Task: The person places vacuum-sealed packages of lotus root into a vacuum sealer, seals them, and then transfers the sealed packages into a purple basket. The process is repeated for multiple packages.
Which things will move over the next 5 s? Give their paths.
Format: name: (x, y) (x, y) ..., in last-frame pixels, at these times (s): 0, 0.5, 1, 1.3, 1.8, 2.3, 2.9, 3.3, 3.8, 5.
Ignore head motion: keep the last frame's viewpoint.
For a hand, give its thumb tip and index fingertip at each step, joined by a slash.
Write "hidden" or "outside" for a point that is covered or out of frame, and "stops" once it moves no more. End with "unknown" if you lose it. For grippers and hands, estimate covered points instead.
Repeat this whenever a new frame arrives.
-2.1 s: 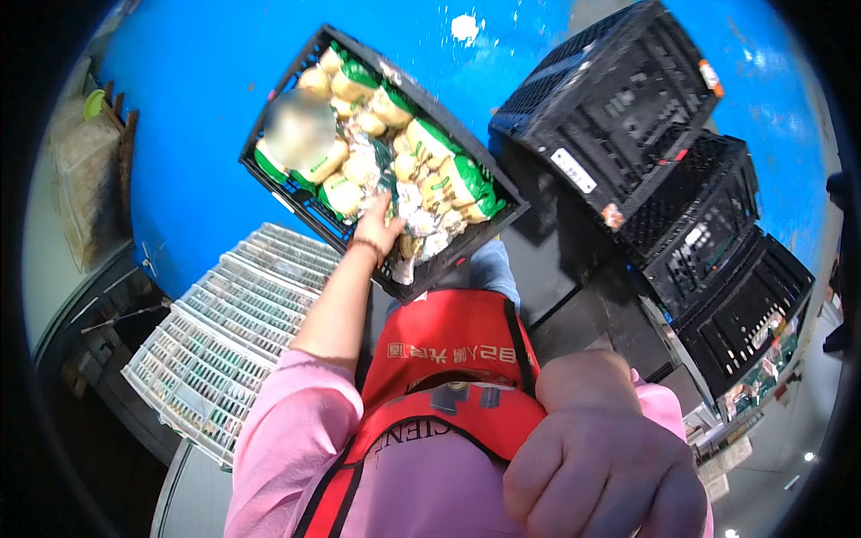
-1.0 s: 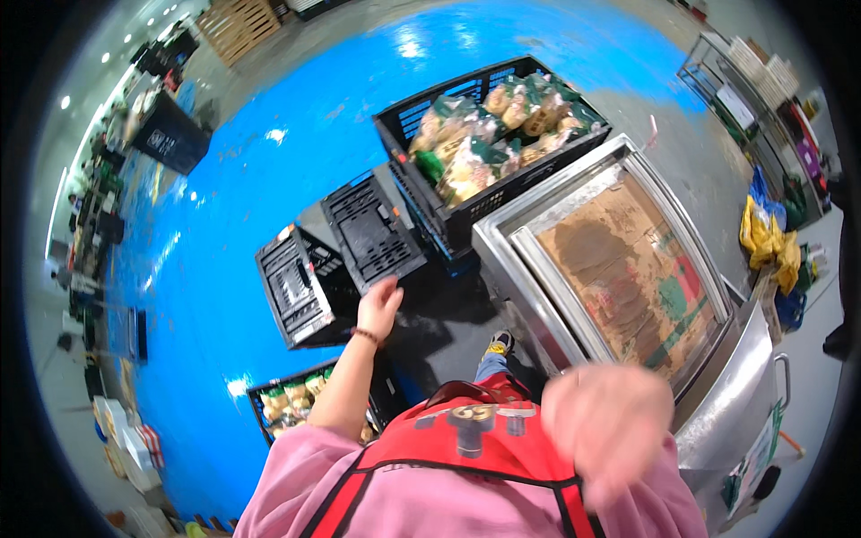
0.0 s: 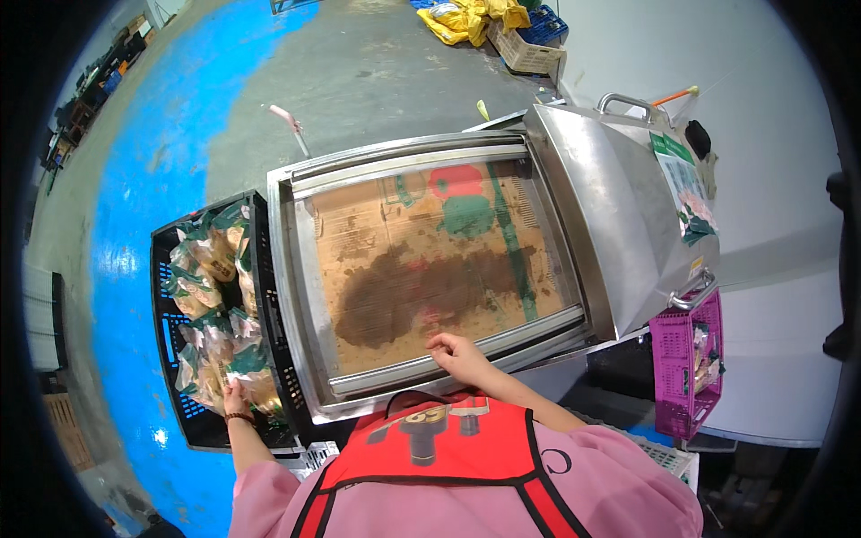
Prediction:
green and clear bag of lotus root: (253, 378) (233, 387) (358, 254) (363, 240) (344, 226) (343, 223) (339, 219) (337, 223) (337, 226) (334, 208)
green and clear bag of lotus root: (196, 276) (196, 276) (196, 276) (196, 276) (196, 276) (196, 276) (196, 276) (196, 276) (196, 276) (172, 287)
left hand: (230, 385)/(231, 389) (216, 400)/(200, 391) (316, 257)/(314, 253) (307, 245)/(306, 242) (294, 205)/(295, 208) (298, 194)/(296, 204) (294, 191)/(288, 189) (298, 197)/(300, 184) (291, 195)/(286, 186) (157, 323)/(156, 308)
right hand: (429, 355)/(424, 349) (366, 354)/(355, 331) (402, 240)/(396, 235) (413, 207)/(409, 207) (383, 182)/(383, 185) (377, 178)/(373, 168) (374, 174)/(371, 167) (361, 177)/(352, 168) (357, 175)/(360, 165) (258, 238)/(251, 217)

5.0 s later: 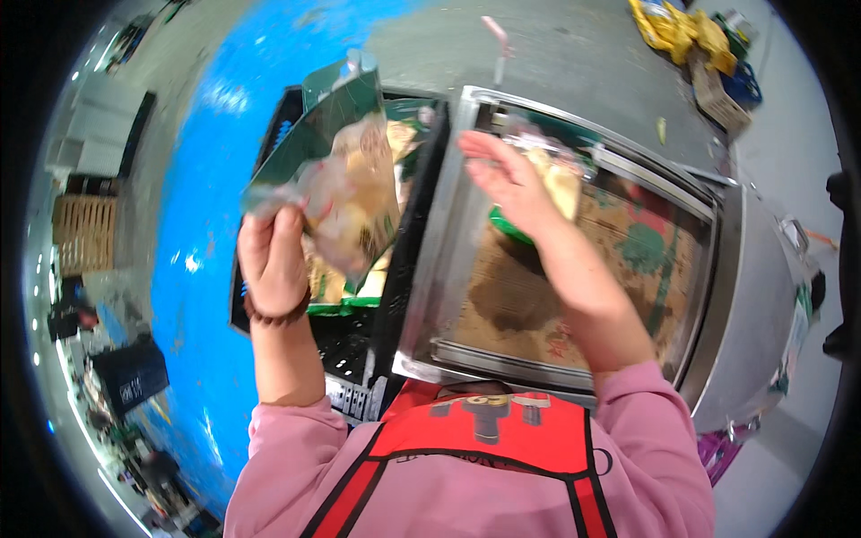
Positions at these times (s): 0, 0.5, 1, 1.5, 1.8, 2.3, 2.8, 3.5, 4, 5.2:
green and clear bag of lotus root: (339, 182) (617, 288) (635, 248) (625, 219) (627, 222) (629, 224) (629, 223) (628, 223) (627, 217) (643, 216)
green and clear bag of lotus root: (393, 175) (393, 175) (393, 175) (393, 175) (393, 175) (393, 175) (393, 175) (393, 175) (393, 175) (384, 198)
left hand: (288, 212)/(296, 192) (595, 254)/(601, 250) (612, 200)/(614, 208) (609, 168)/(592, 172) (611, 168)/(605, 160) (624, 179)/(615, 167) (623, 179)/(615, 167) (626, 187)/(618, 163) (597, 236)/(602, 213) (389, 263)/(374, 244)
right hand: (475, 172)/(468, 139) (646, 303)/(653, 298) (677, 263)/(675, 261) (669, 198)/(668, 200) (669, 195)/(669, 188) (663, 177)/(667, 165) (667, 173)/(670, 169) (669, 174)/(669, 171) (665, 192)/(665, 187) (393, 188)/(398, 185)

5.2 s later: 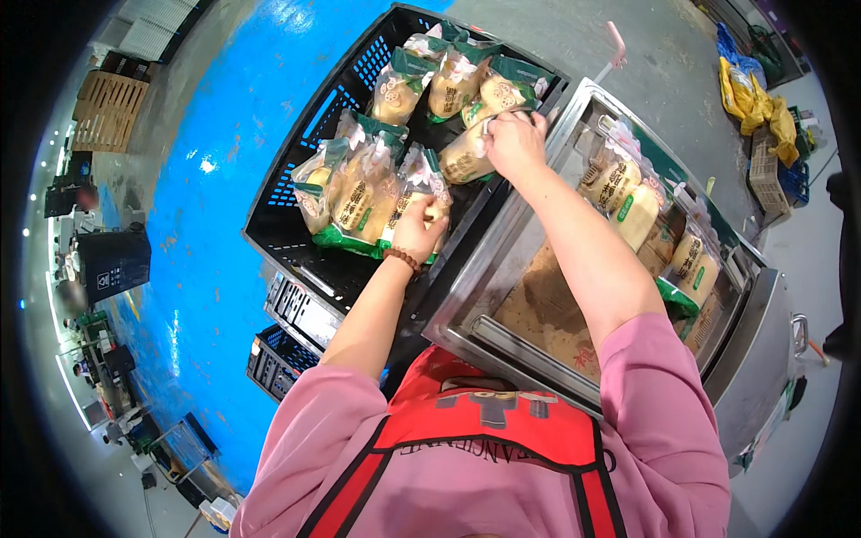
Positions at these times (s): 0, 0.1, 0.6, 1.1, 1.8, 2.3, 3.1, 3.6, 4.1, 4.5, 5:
green and clear bag of lotus root: (471, 151) (462, 145) (524, 241) (685, 389) (697, 395) (699, 394) (628, 361) (601, 351) (609, 324) (624, 336) (644, 345)
left hand: (447, 218)/(435, 194) (444, 192)/(424, 156) (470, 199)/(475, 192) (649, 355)/(658, 345) (685, 352)/(685, 334) (679, 343)/(684, 342) (575, 379)/(578, 378) (593, 333)/(577, 313) (600, 328)/(579, 296) (583, 352)/(586, 339) (614, 366)/(617, 357)
right hand: (486, 143)/(491, 142) (459, 154)/(464, 155) (617, 264)/(642, 210) (700, 401)/(698, 396) (711, 409)/(713, 404) (708, 417)/(714, 411) (636, 396)/(637, 389) (625, 363)/(626, 346) (627, 341)/(629, 327) (583, 414)/(587, 404) (620, 398)/(623, 392)

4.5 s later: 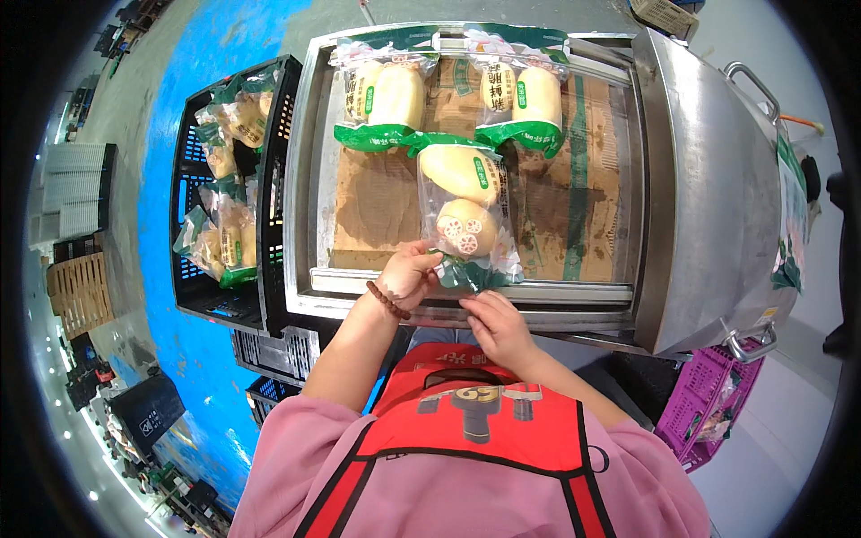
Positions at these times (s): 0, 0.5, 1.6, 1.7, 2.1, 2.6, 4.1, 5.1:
green and clear bag of lotus root: (464, 208) (480, 202) (468, 216) (466, 214) (463, 212) (451, 225) (439, 221) (444, 228)
left hand: (441, 253)/(446, 238) (464, 246)/(467, 235) (482, 287)/(480, 296) (481, 287)/(478, 296) (470, 287)/(460, 299) (438, 291)/(428, 307) (397, 278)/(385, 286) (397, 251)/(387, 245)
right hand: (475, 319)/(470, 305) (510, 279)/(512, 271) (484, 246)/(494, 216) (484, 246)/(497, 216) (477, 247)/(495, 218) (485, 305)/(478, 288) (487, 258)/(497, 260) (502, 280)/(515, 282)

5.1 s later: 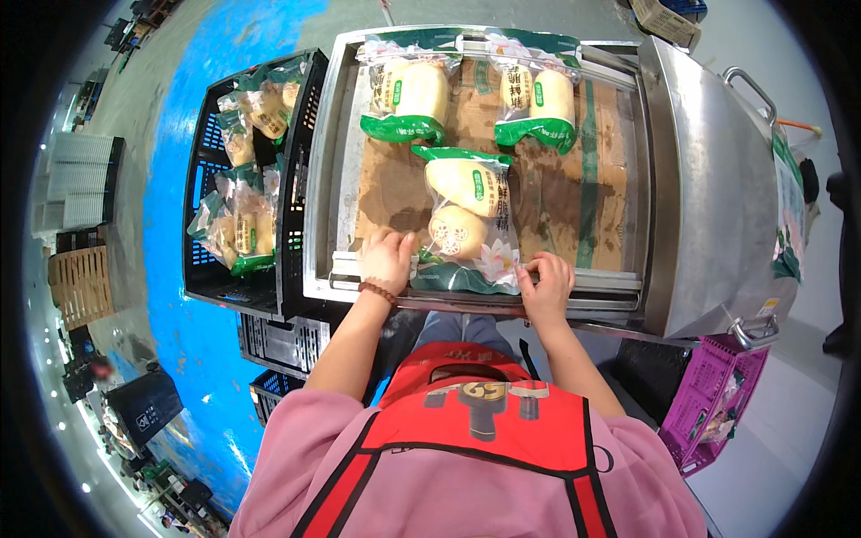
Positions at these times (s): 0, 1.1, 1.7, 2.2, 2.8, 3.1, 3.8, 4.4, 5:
left hand: (418, 239)/(407, 234) (409, 229)/(400, 244) (411, 224)/(403, 239) (397, 248)/(388, 255) (404, 256)/(395, 253) (408, 269)/(414, 258) (414, 284)/(417, 263) (251, 236)/(230, 230) (391, 264)/(383, 251)
right hand: (519, 269)/(530, 272) (502, 249)/(513, 251) (504, 245)/(513, 235) (517, 262)/(513, 251) (507, 266)/(505, 255) (507, 274)/(504, 261) (467, 286)/(464, 276) (440, 290)/(427, 283) (460, 295)/(450, 286)

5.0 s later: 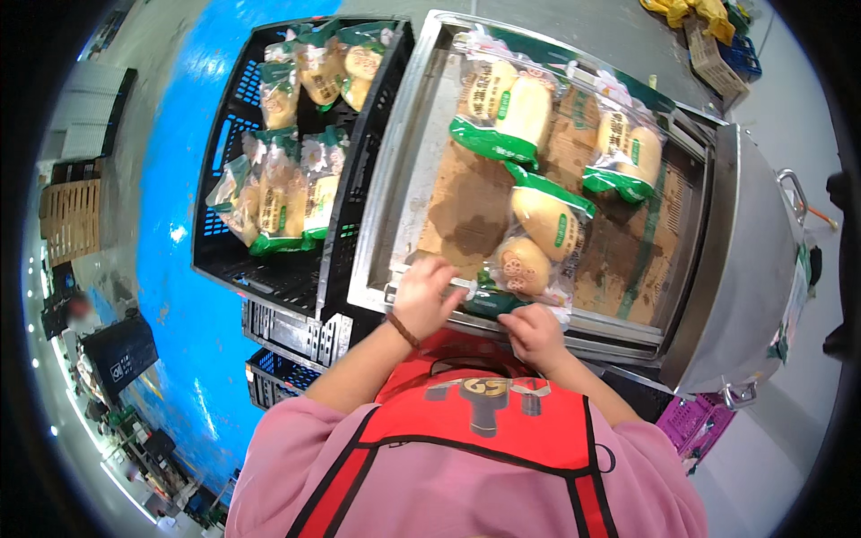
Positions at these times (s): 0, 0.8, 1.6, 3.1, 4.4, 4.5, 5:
green and clear bag of lotus root: (538, 242) (546, 249) (540, 249) (567, 293) stops
green and clear bag of lotus root: (235, 199) (235, 199) (235, 199) (604, 241) (609, 268) (609, 264) (623, 274)
left hand: (455, 287)/(450, 272) (463, 285)/(458, 283) (463, 297)/(462, 285) (612, 300)/(639, 272) (606, 247)/(583, 232) (605, 249)/(589, 245) (583, 303)/(594, 270)
right hand: (516, 326)/(510, 318) (554, 324)/(552, 329) (557, 323)/(564, 330) (698, 335)/(724, 263) (640, 277)/(645, 270) (638, 266)/(643, 259) (641, 328)/(655, 317)

